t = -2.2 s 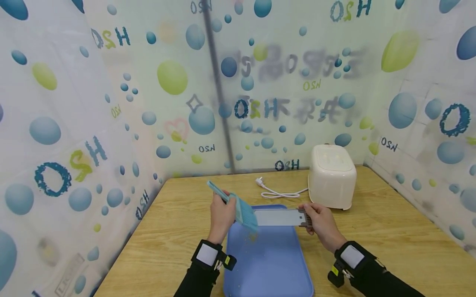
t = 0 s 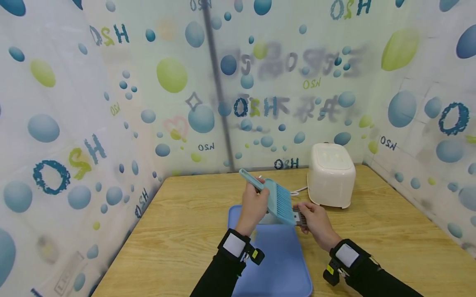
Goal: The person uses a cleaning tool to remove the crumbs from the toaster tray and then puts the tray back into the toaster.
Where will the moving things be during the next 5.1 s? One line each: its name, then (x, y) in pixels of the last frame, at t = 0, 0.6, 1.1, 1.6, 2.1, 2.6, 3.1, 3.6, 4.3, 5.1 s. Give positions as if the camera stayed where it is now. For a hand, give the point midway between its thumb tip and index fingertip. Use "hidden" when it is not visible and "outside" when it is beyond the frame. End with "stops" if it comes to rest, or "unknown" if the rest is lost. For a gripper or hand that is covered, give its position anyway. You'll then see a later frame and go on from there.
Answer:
light blue hand brush: (273, 198) (276, 202) (275, 206) (269, 207) (261, 206) (255, 205) (250, 206) (249, 206) (250, 207) (253, 203)
metal toaster crumb tray: (295, 219) (298, 218) (298, 217) (294, 217) (289, 216) (286, 216) (285, 217) (286, 219) stops
left hand: (271, 184) (274, 191) (273, 193) (268, 195) (260, 195) (254, 194) (250, 194) (248, 194) (249, 193) (252, 191)

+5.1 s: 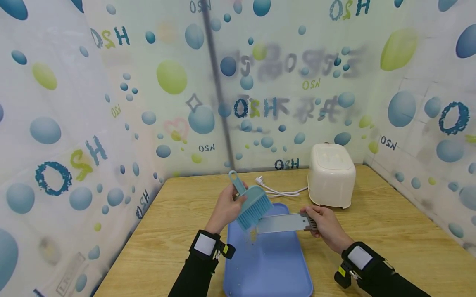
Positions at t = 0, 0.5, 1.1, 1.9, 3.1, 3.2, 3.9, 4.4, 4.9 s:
light blue hand brush: (253, 204) (249, 197) (245, 186) (271, 202) (272, 206) (271, 206) (264, 207) (260, 207) (254, 208)
metal toaster crumb tray: (286, 223) (288, 223) (281, 215) (300, 215) (299, 218) (299, 218) (292, 216) (288, 216) (284, 218)
left hand: (252, 191) (247, 188) (241, 180) (268, 194) (271, 197) (270, 196) (262, 197) (258, 198) (252, 197)
right hand: (309, 209) (312, 211) (307, 205) (301, 201) (304, 202) (305, 202) stops

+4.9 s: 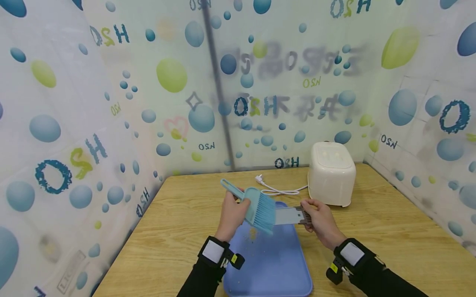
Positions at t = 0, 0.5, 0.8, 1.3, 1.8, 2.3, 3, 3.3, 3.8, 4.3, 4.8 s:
light blue hand brush: (254, 206) (250, 207) (250, 208) (251, 208) (253, 207) (254, 204) (254, 200) (249, 194) (249, 188) (269, 201) (274, 205)
metal toaster crumb tray: (283, 216) (284, 218) (285, 219) (286, 220) (286, 222) (286, 222) (285, 222) (285, 221) (279, 213) (273, 217) (300, 215)
left hand: (252, 196) (246, 194) (246, 194) (249, 194) (250, 196) (252, 193) (251, 190) (244, 185) (244, 182) (264, 191) (270, 194)

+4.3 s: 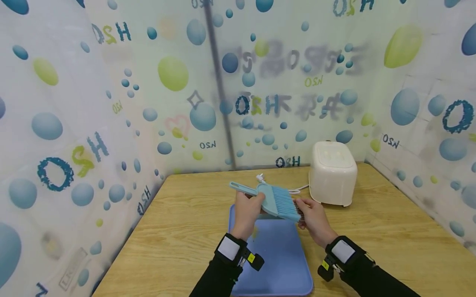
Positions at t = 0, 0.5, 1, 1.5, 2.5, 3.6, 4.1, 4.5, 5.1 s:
light blue hand brush: (270, 200) (275, 204) (275, 204) (272, 204) (265, 205) (257, 205) (253, 205) stops
metal toaster crumb tray: (274, 216) (301, 215) (301, 215) (298, 214) (292, 214) (285, 216) stops
left hand: (265, 191) (271, 193) (272, 194) (269, 193) (264, 195) (255, 194) stops
right hand: (301, 200) (306, 198) (306, 199) (307, 199) (307, 201) (311, 203) stops

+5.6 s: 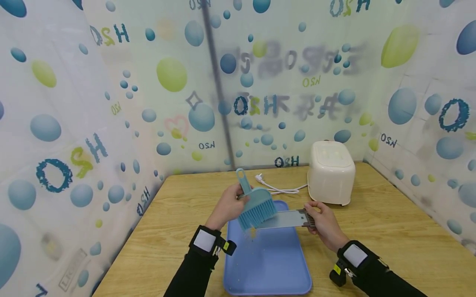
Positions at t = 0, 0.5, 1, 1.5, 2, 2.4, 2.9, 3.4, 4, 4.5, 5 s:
light blue hand brush: (255, 204) (256, 203) (257, 198) (249, 189) (247, 182) (259, 187) (272, 199) (273, 201) (271, 201) (265, 201) (258, 202)
metal toaster crumb tray: (285, 219) (285, 221) (286, 221) (285, 220) (281, 216) (278, 214) (269, 214) (301, 213) (298, 211) (293, 211) (289, 211)
left hand: (256, 193) (257, 193) (257, 190) (247, 182) (246, 177) (257, 184) (270, 193) (271, 194) (268, 194) (263, 196) (257, 197)
right hand: (312, 204) (311, 206) (312, 205) (313, 205) (309, 203) (306, 200) (305, 196) (305, 196) (307, 196) stops

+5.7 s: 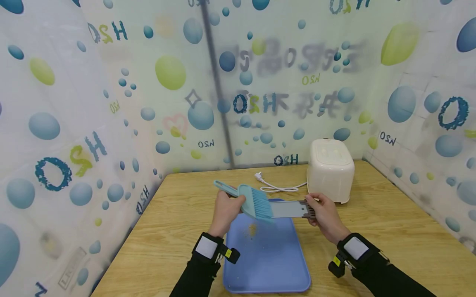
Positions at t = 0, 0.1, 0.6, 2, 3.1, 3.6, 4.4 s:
light blue hand brush: (248, 200) (247, 201) (242, 201) (229, 195) (201, 214) (205, 215) (204, 222)
left hand: (248, 195) (246, 195) (241, 195) (226, 187) (200, 209) (205, 220) (207, 239)

